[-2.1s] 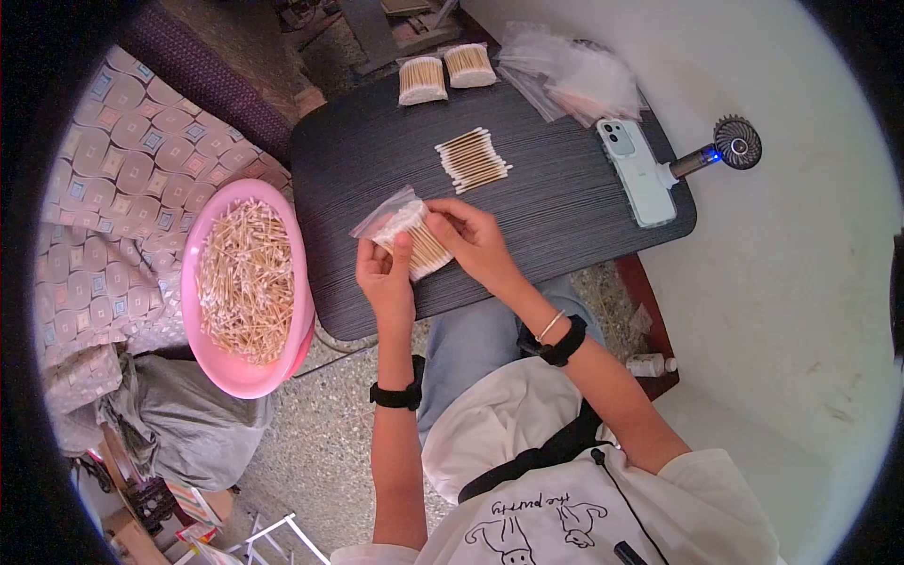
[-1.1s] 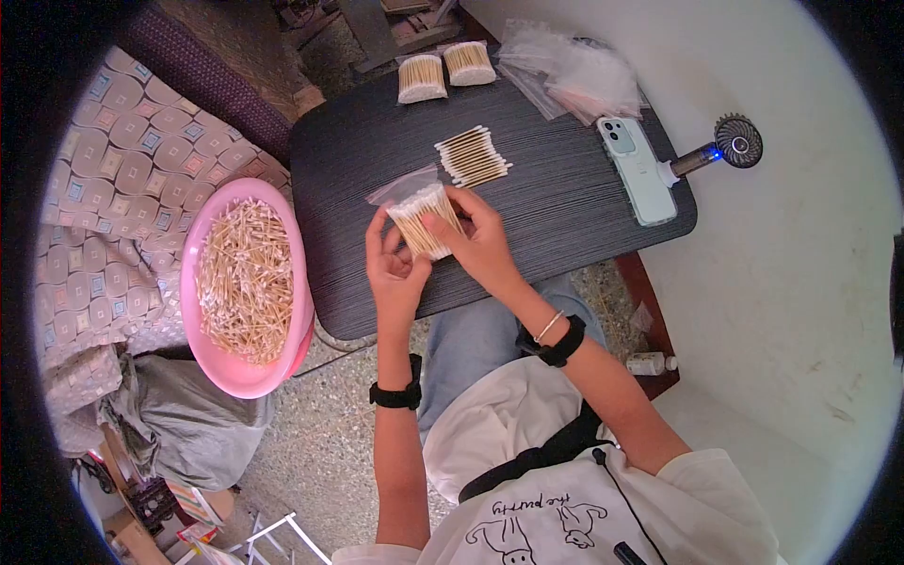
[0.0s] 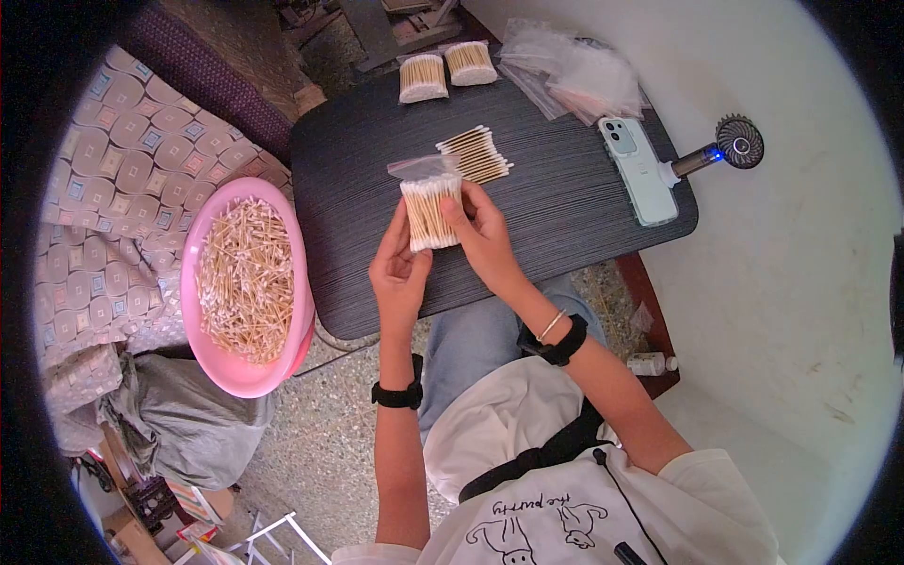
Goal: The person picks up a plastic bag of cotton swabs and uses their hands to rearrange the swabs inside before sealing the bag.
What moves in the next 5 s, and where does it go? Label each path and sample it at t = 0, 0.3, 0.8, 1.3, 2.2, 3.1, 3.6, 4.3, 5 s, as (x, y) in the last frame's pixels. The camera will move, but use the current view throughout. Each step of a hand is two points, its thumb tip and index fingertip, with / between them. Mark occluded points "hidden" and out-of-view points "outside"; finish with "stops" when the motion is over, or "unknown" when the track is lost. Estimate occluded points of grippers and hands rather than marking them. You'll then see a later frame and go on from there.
clear zip bag of cotton swabs: (431, 209) (432, 207) (415, 212) (408, 218) (413, 217) (417, 216) (415, 213) (415, 226) (422, 233)
left hand: (431, 248)/(401, 201) (424, 246)/(402, 204) (415, 237)/(401, 223) (407, 236)/(390, 228) (404, 244)/(393, 223) (392, 239)/(395, 224) (416, 244)/(402, 234) (423, 244)/(407, 221) (397, 235)/(400, 226)
right hand: (446, 202)/(440, 189) (445, 201)/(442, 186) (424, 223)/(433, 188) (416, 233)/(429, 193) (419, 230)/(431, 189) (431, 220)/(424, 186) (427, 222)/(429, 182) (420, 232)/(419, 194) (425, 228)/(432, 218)

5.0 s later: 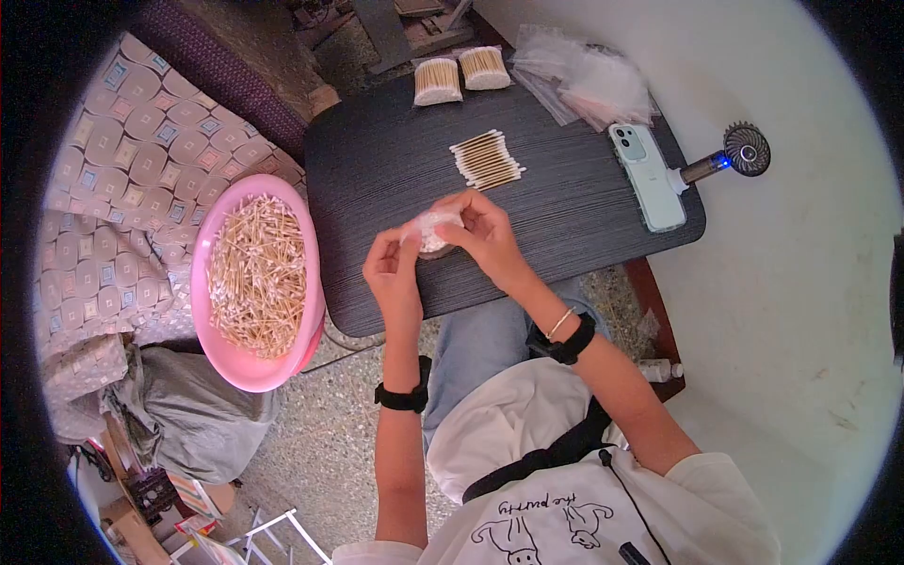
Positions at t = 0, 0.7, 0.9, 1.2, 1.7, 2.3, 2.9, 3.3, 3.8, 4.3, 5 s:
clear zip bag of cotton swabs: (435, 233) (433, 232) (435, 226) (443, 239) (469, 253) (465, 249) (468, 234) (459, 239) stops
left hand: (411, 234)/(414, 226) (422, 218)/(422, 224) (418, 226)/(424, 218) (413, 227)/(423, 218) (437, 241)/(441, 237) (465, 281)/(433, 220) (463, 272)/(435, 235) (463, 264)/(450, 267) (446, 263)/(438, 263) (465, 267)/(460, 272) (467, 263)/(449, 268)
right hand: (439, 228)/(446, 218) (432, 212)/(437, 208) (434, 207)/(439, 205) (443, 222)/(448, 206) (466, 212)/(464, 222) (474, 208)/(471, 214) (485, 205)/(479, 203) (469, 222)/(471, 212) stops

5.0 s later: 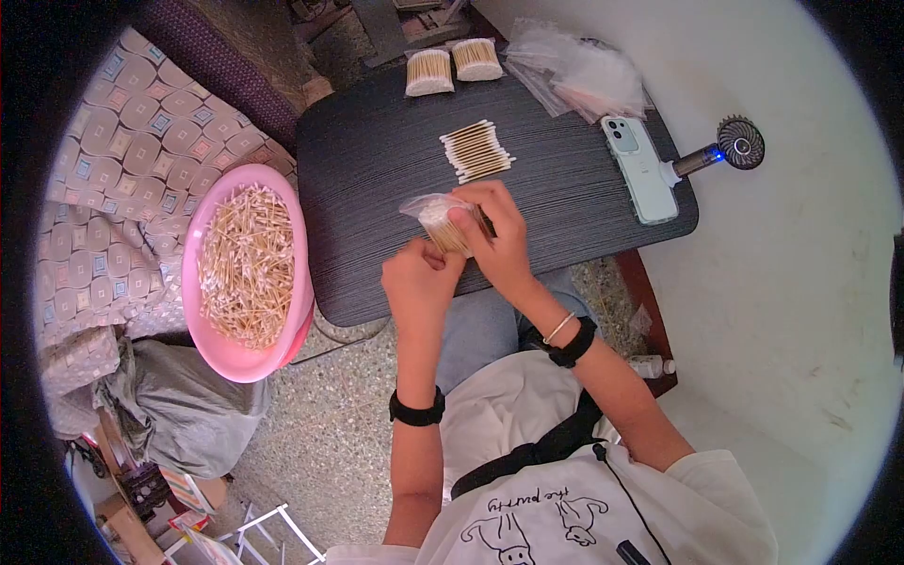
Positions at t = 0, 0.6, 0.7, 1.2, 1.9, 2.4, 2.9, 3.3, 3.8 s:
clear zip bag of cotton swabs: (445, 226) (453, 223) (458, 221) (453, 228) (477, 238) (471, 240) (438, 232) (446, 245) (434, 225)
left hand: (455, 252)/(437, 257) (455, 246)/(435, 212) (459, 249)/(439, 210) (430, 215)/(436, 194) (463, 232)/(464, 217) (459, 231)/(453, 219) (411, 217)/(416, 202) (419, 218)/(426, 212) (427, 213)/(418, 193)
right hand: (454, 214)/(457, 198) (464, 202)/(462, 194) (474, 194)/(469, 186) (465, 200)/(458, 191) (490, 183)/(466, 192) (480, 187)/(461, 195) (451, 211)/(451, 198) (453, 216)/(457, 213) (435, 229)/(441, 195)

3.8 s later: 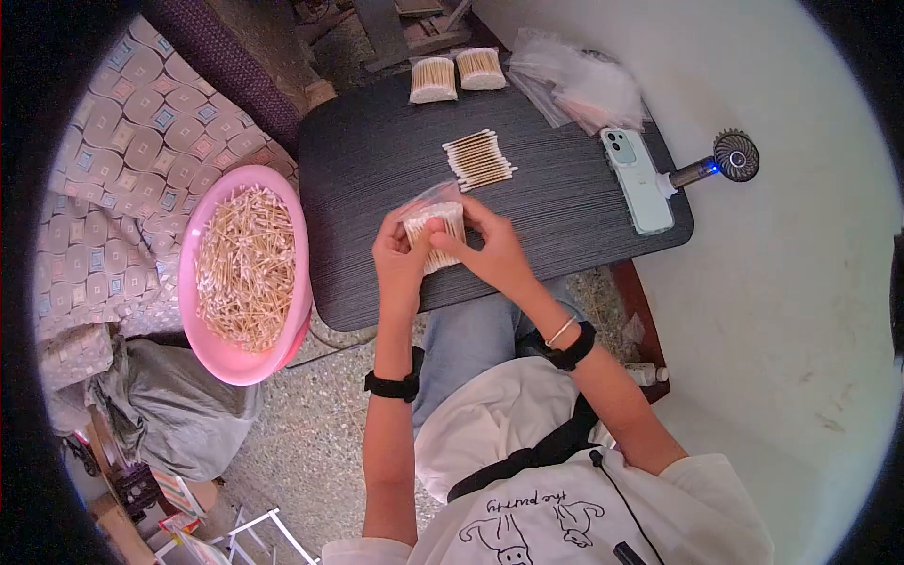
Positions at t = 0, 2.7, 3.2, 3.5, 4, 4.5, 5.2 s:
clear zip bag of cotton swabs: (436, 232) hidden (433, 230) (432, 230) (433, 230) (431, 223) (410, 238)

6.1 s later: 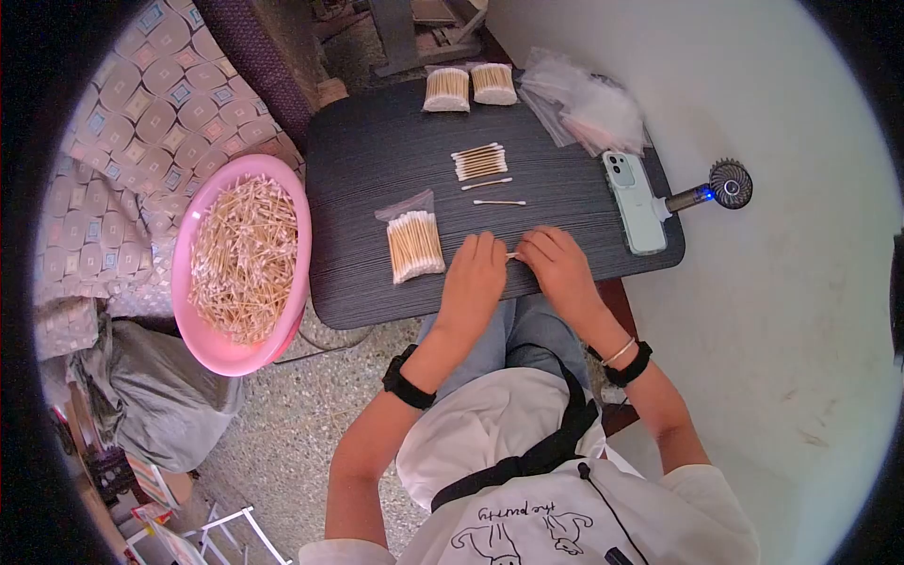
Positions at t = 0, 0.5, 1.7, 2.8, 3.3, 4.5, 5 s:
clear zip bag of cotton swabs: (414, 242) (414, 242) (447, 250) (432, 256) (434, 256) (435, 261) (439, 261)
small bunch of cotton swabs: (511, 256) (508, 286) (499, 284) (485, 281) (483, 290) (476, 275) (482, 287)
left hand: (502, 261)/(497, 257) (506, 288)/(500, 268) (474, 286)/(495, 243) (461, 283)/(461, 266) (455, 267)/(452, 259) (459, 276)/(452, 262) (460, 275)/(465, 254)
right hand: (527, 264)/(525, 250) (528, 294)/(520, 293) (517, 299)/(511, 308) (499, 289)/(490, 306) (498, 298)/(490, 314) (493, 284)/(481, 300) (496, 287)/(484, 307)

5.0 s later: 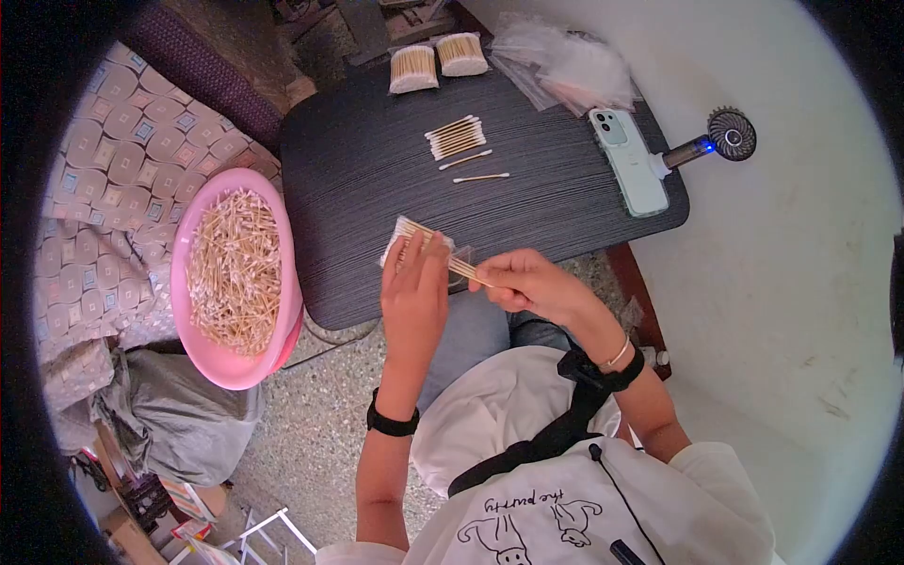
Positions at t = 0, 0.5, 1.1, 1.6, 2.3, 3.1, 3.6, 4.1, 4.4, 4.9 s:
small bunch of cotton swabs: (468, 271) (461, 255) (450, 249) hidden hidden hidden hidden hidden hidden hidden
left hand: (443, 262)/(444, 239) (449, 272)/(452, 259) (444, 271)/(450, 247) (444, 269)/(450, 248) (395, 228)/(401, 210) (397, 230)/(407, 210) (402, 231)/(406, 215) (396, 235)/(399, 206) (394, 238)/(398, 212) (387, 246)/(393, 210)
right hand: (481, 270)/(473, 292) (473, 255)/(466, 274) (462, 246)/(464, 269) (455, 254)/(458, 280) (465, 249)/(462, 275) (460, 248)/(457, 278) (458, 253)/(460, 272) (455, 257)/(448, 235) (445, 260)/(432, 236) (449, 256)/(430, 235)

